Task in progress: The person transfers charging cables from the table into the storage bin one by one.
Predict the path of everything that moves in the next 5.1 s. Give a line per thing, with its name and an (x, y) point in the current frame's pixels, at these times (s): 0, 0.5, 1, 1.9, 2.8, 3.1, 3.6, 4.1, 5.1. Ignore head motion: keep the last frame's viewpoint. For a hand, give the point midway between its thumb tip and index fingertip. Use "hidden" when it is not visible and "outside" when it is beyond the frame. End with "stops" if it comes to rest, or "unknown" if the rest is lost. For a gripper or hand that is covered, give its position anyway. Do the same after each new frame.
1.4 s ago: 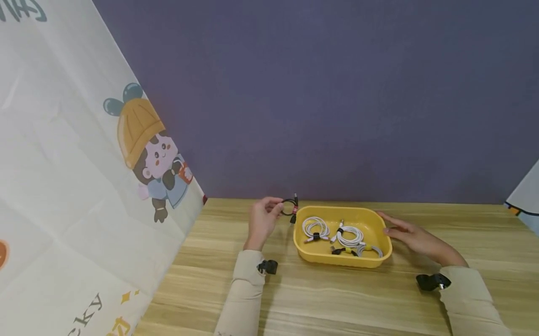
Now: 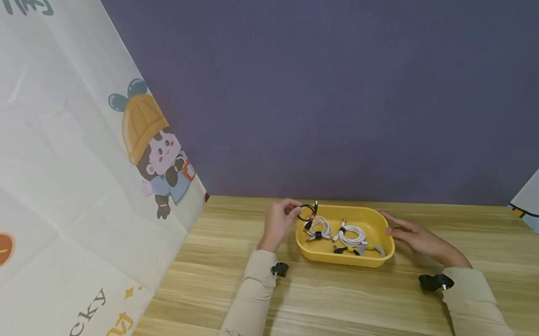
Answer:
coiled black charging cable: (308, 214) (312, 219) (316, 224) (317, 230) (319, 236) (321, 240) (322, 243) (323, 244) (325, 246)
left hand: (305, 208) (309, 212) (314, 217) (317, 222) (322, 230) (324, 234) (325, 238) stops

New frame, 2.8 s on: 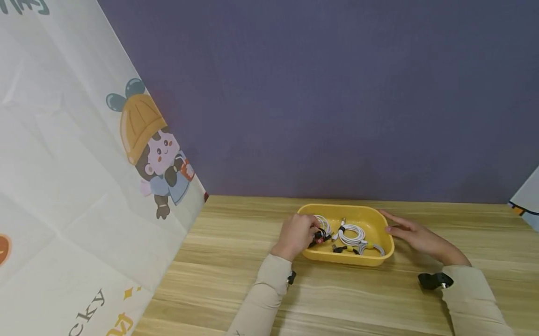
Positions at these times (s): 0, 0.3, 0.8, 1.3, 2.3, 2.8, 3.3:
coiled black charging cable: (319, 235) (321, 239) (322, 242) stops
left hand: (322, 230) (324, 233) (325, 237) (325, 239) (325, 240) (321, 242) unknown

